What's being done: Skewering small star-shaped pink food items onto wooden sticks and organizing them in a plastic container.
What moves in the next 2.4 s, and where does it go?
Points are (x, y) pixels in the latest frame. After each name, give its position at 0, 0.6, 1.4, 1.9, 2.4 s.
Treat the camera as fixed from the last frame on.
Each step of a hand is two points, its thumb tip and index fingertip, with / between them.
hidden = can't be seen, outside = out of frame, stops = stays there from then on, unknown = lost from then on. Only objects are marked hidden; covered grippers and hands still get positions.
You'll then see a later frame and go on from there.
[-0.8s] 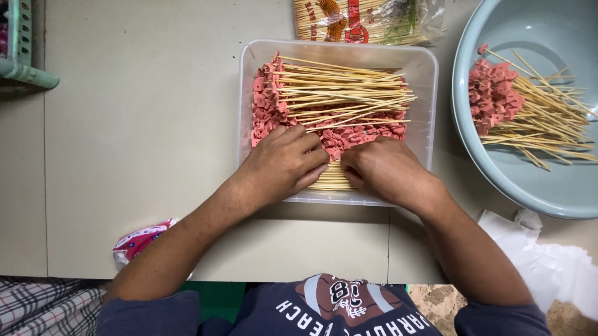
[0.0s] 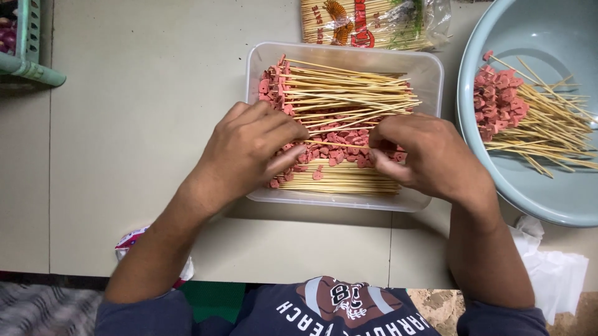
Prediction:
thin wooden skewer: (344, 146) (342, 145) (351, 152) (352, 154) (353, 158)
left hand: (304, 148)/(302, 138) (301, 139)/(293, 138) (314, 171)/(307, 167) (318, 171)/(313, 167) (328, 163)/(322, 152)
right hand: (371, 151)/(378, 151) (376, 150)/(377, 145) (363, 159)/(360, 149) (364, 161)/(362, 150) (364, 168)/(359, 159)

